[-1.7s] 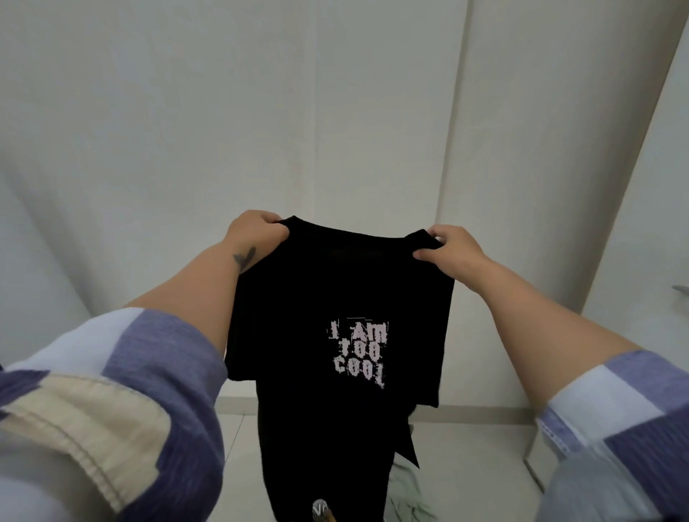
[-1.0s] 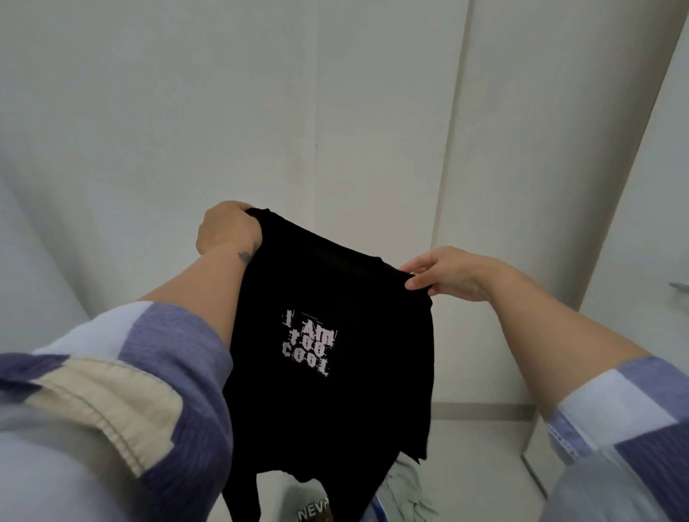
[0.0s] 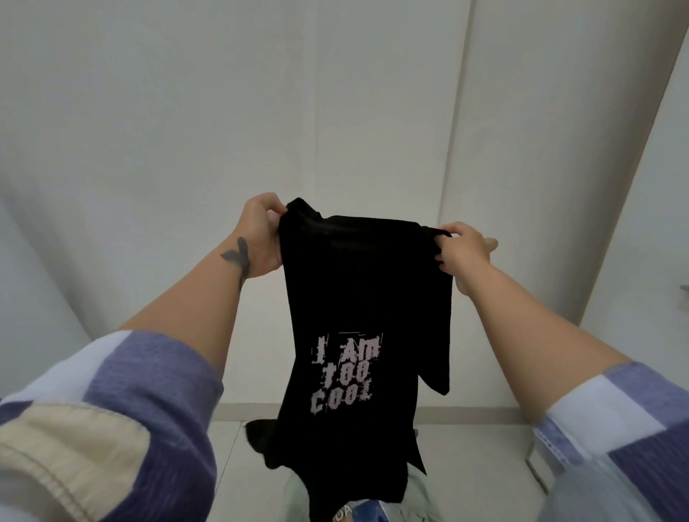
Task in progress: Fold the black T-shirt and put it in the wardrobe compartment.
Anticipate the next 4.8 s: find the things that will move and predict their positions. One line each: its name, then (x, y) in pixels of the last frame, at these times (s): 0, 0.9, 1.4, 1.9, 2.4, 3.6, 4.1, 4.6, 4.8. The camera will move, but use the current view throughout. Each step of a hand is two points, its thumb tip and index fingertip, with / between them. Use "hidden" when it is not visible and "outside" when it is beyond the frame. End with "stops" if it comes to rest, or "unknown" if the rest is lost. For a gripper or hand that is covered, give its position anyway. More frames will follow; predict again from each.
black T-shirt with lettering: (353, 344) (358, 371) (366, 346) outside outside outside outside (396, 511) (450, 501)
left hand: (287, 217)/(314, 226) (331, 257)/(335, 251) (336, 269)/(341, 263) (321, 464)/(332, 452) outside (325, 465)/(324, 467) (345, 480)/(334, 478) outside (356, 493)/(357, 487)
right hand: (440, 234)/(435, 232) (407, 249)/(385, 263) (410, 247)/(384, 260) (396, 445)/(381, 451) outside (350, 476)/(353, 461) (345, 464)/(352, 470) (413, 429)/(424, 450) (513, 431)/(512, 445)

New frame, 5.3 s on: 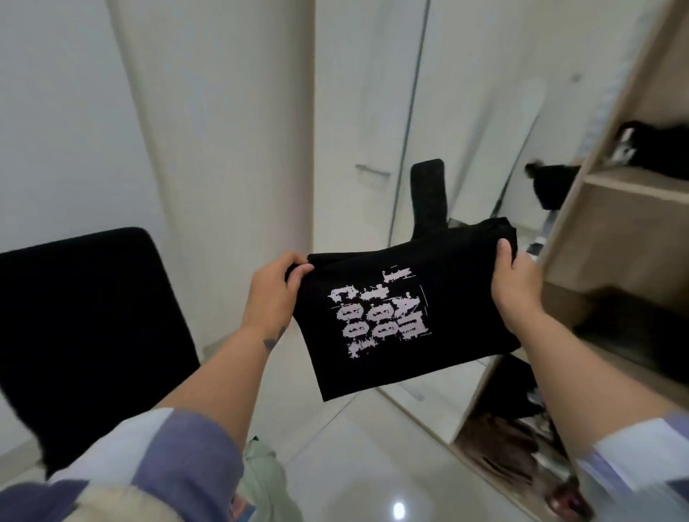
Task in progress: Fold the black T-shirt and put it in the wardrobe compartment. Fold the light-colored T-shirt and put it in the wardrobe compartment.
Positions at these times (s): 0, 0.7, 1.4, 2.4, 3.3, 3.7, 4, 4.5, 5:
black T-shirt with lettering: (415, 307) (613, 294) (642, 300) (600, 380) (597, 378) (607, 371) (607, 371) hidden hidden
left hand: (308, 263)/(312, 270) (519, 232)/(539, 235) (618, 233)/(609, 246) (575, 324)/(566, 318) (577, 348)/(566, 330) (560, 343)/(553, 328) (500, 347)/(488, 334) (288, 405)/(270, 384) (88, 495)/(72, 469)
right hand: (509, 236)/(499, 257) outside outside (680, 380)/outside (630, 371)/(643, 367) (597, 356)/(606, 348) (543, 348)/(546, 338) (340, 367)/(338, 348) (167, 420)/(173, 397)

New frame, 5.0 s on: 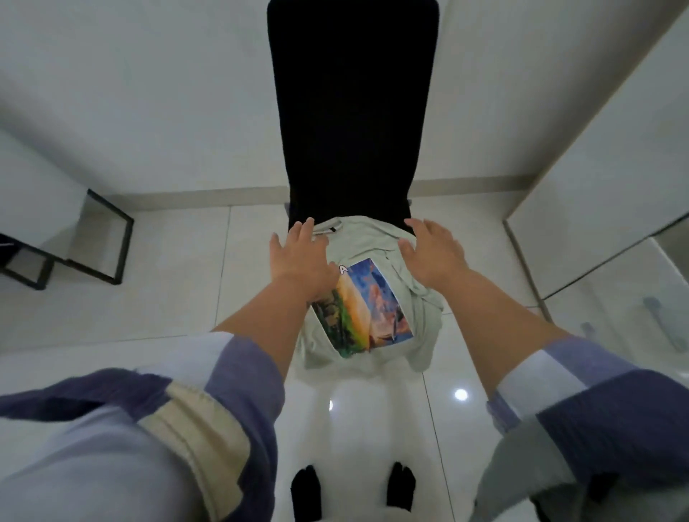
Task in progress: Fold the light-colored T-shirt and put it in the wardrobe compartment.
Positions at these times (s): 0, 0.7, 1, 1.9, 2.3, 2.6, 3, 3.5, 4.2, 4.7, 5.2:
light green Nevada T-shirt: (366, 301) (352, 293) (355, 305) (351, 292) (344, 265) (317, 199) (230, 108) (246, 164) (276, 178) (259, 133) (286, 147)
left hand: (334, 259)/(325, 232) (311, 249)/(295, 228) (313, 261)/(292, 237) (283, 214)/(296, 219) (259, 81)/(248, 83) outside unknown
right hand: (404, 237)/(409, 218) (332, 227)/(331, 214) (342, 242)/(338, 223) (392, 217)/(384, 215) (419, 85)/(450, 96) outside outside outside outside outside outside

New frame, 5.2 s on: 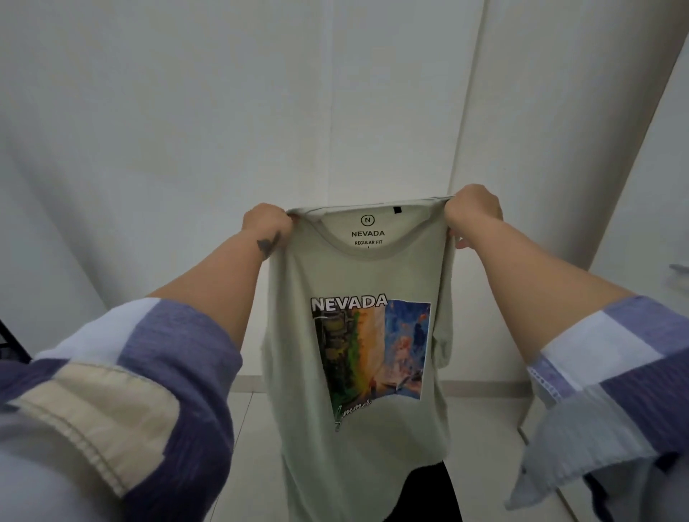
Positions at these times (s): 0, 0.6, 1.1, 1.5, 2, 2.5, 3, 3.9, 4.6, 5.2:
light green Nevada T-shirt: (364, 350) (349, 360) (352, 332) (344, 330) (357, 362) (371, 343) (378, 313) (367, 459) (365, 491) (365, 489)
left hand: (288, 221)/(284, 235) (276, 214)/(271, 216) (273, 192)/(282, 206) (294, 174)/(307, 178) (315, 223)/(327, 233) (345, 248)/(359, 249) (365, 248)/(375, 250) (347, 402)/(354, 407) (347, 420)/(333, 418) (350, 419)/(348, 416)
right hand: (456, 214)/(449, 213) (459, 227)/(458, 226) (460, 199)/(455, 198) (460, 195)/(446, 195) (416, 230)/(398, 228) (412, 248)/(398, 247) (408, 251)/(394, 251) (409, 414)/(394, 417) (405, 422)/(402, 424) (351, 430)/(357, 433)

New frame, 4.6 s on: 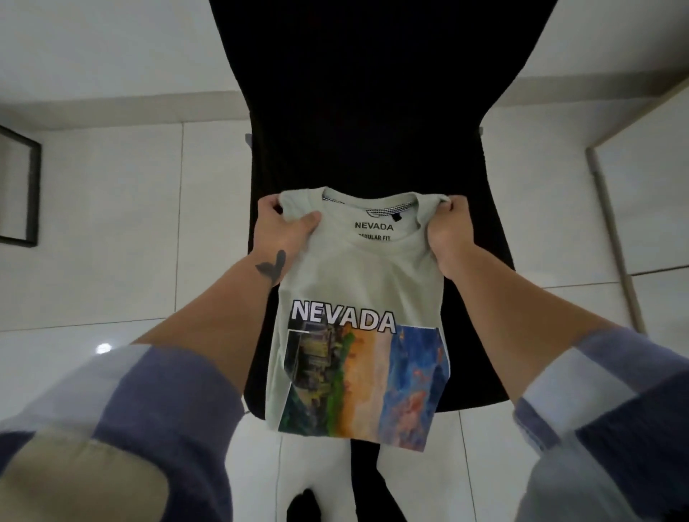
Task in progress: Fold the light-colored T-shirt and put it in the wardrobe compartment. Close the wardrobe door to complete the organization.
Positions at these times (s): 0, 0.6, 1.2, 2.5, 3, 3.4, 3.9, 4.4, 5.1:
light green Nevada T-shirt: (361, 323) (363, 318) (440, 300) hidden hidden hidden hidden hidden hidden
left hand: (319, 211)/(290, 201) (325, 214)/(322, 201) (333, 420)/(312, 384) unknown
right hand: (450, 204)/(440, 201) (327, 239)/(343, 232) (588, 237)/(553, 252) unknown

